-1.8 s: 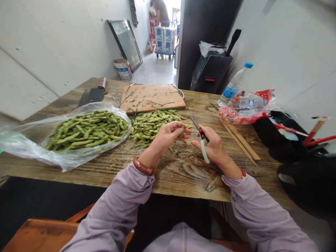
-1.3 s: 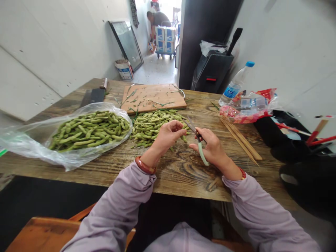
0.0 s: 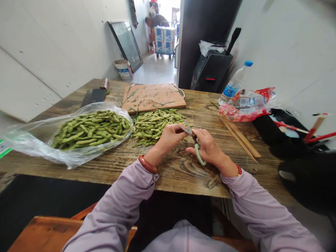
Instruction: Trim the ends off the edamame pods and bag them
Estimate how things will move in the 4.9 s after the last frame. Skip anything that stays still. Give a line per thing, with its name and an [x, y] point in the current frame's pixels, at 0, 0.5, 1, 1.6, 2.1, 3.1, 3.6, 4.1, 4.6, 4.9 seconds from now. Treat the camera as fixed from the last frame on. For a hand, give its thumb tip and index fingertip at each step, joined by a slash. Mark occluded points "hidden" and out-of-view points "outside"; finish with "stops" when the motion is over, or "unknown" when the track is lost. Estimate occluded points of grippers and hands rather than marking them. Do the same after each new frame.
scissors with pale green handle: [194, 139] [195, 139] [201, 133] [197, 137] [195, 140] [202, 134] [201, 136] stops
left hand: [192, 134]/[192, 134] [191, 135]/[192, 134] [188, 130]/[185, 129] [187, 127]/[183, 127] [192, 134]/[190, 134] [175, 126]/[177, 123] [179, 134]/[174, 134] [182, 132]/[181, 134] [189, 131]/[190, 130] [190, 132]/[188, 131]
right hand: [185, 150]/[188, 132] [187, 146]/[188, 132] [190, 141]/[194, 127] [187, 146]/[191, 130] [188, 147]/[189, 133] [192, 139]/[195, 126] [191, 140]/[194, 126] [191, 140]/[194, 127] [190, 142]/[192, 129] [190, 143]/[192, 128]

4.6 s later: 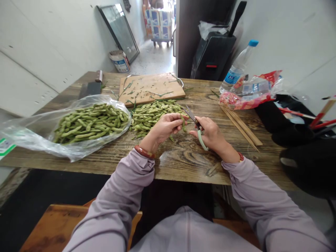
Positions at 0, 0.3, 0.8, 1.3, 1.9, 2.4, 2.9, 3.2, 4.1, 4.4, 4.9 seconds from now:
left hand: [187, 121]/[188, 120] [188, 122]/[186, 122] [191, 123]/[188, 123] [190, 126]/[190, 123] [185, 117]/[180, 118] [188, 119]/[182, 120] [189, 121]/[184, 122] [187, 119]/[181, 121] [185, 127]/[182, 129] [182, 128]/[176, 129] [182, 133]/[177, 132]
right hand: [189, 132]/[191, 119] [189, 133]/[191, 119] [186, 140]/[188, 122] [187, 138]/[188, 124] [188, 135]/[190, 120] [186, 139]/[188, 122] [186, 139]/[188, 124] [187, 137]/[187, 123] [189, 133]/[191, 118] stops

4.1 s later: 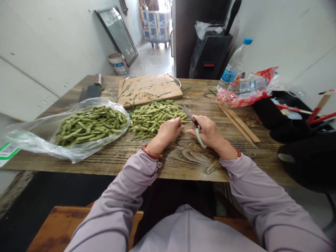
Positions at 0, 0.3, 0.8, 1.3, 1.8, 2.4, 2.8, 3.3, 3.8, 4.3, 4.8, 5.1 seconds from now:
left hand: [184, 127]/[181, 128] [181, 128]/[174, 129] [181, 133]/[176, 131] [184, 120]/[180, 122] [188, 121]/[186, 122] [189, 122]/[188, 123] [188, 123]/[187, 124] [181, 115]/[176, 117] [183, 117]/[177, 118] [183, 117]/[177, 119] [181, 117]/[177, 118] [179, 115]/[174, 118]
right hand: [187, 132]/[189, 118] [187, 132]/[189, 118] [187, 133]/[189, 118] [186, 133]/[188, 118] [184, 138]/[185, 121] [184, 137]/[185, 123] [184, 137]/[185, 123] [185, 135]/[187, 119] [183, 138]/[186, 120] stops

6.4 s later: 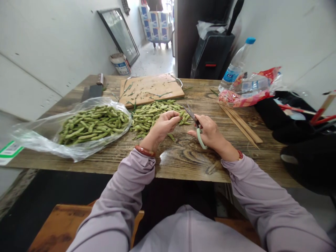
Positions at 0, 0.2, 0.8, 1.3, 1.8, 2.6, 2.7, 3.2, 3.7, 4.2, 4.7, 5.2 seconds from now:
green edamame pod: hidden hidden hidden hidden hidden hidden hidden hidden hidden [169, 113] [174, 115] [176, 116]
left hand: [184, 118]/[180, 119] [186, 119]/[183, 121] [188, 122]/[190, 123] [182, 113]/[179, 118] [185, 114]/[180, 119] [183, 114]/[179, 119] [175, 111]/[173, 115] [168, 111]/[171, 111] [169, 120]/[171, 119] [176, 114]/[172, 115] [181, 114]/[175, 118] [183, 118]/[178, 117]
right hand: [187, 133]/[190, 117] [186, 136]/[189, 119] [186, 137]/[186, 123] [186, 135]/[188, 121] stops

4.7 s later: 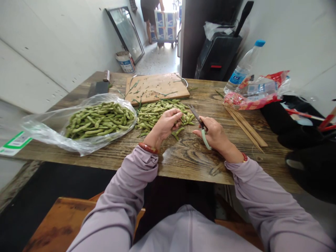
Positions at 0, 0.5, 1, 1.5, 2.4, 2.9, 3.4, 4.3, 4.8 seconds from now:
green edamame pod: [180, 114] [182, 115] [185, 118] [183, 119] [185, 116] hidden hidden hidden hidden
left hand: [187, 113]/[181, 117] [189, 117]/[184, 116] [195, 122]/[191, 124] [192, 120]/[188, 121] [192, 119]/[187, 119] [185, 110]/[179, 115] [182, 128]/[181, 129] [191, 119]/[189, 118] [194, 123]/[193, 123]

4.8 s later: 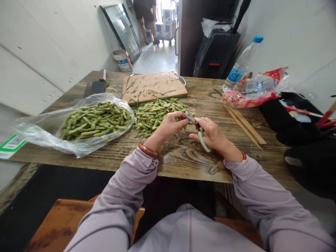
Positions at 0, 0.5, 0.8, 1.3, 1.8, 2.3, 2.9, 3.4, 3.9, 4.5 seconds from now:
green edamame pod: [183, 118] [181, 115] [178, 111] [182, 115] [182, 115] hidden hidden hidden hidden hidden
green edamame pod: hidden hidden hidden hidden hidden hidden hidden [175, 113] [181, 116] [183, 119]
left hand: [191, 122]/[191, 122] [189, 117]/[185, 117] [184, 113]/[178, 113] [188, 116]/[184, 116] [188, 116]/[183, 116] [169, 101]/[165, 107] [175, 122]/[175, 122] [181, 116]/[180, 116] [187, 117]/[185, 118] [191, 120]/[190, 122]
right hand: [189, 137]/[190, 122] [190, 133]/[191, 121] [189, 135]/[192, 118] [188, 136]/[192, 118] [190, 133]/[191, 120] [191, 131]/[192, 118] [190, 132]/[192, 119] [190, 132]/[192, 118] [188, 137]/[190, 121] [189, 137]/[190, 123]

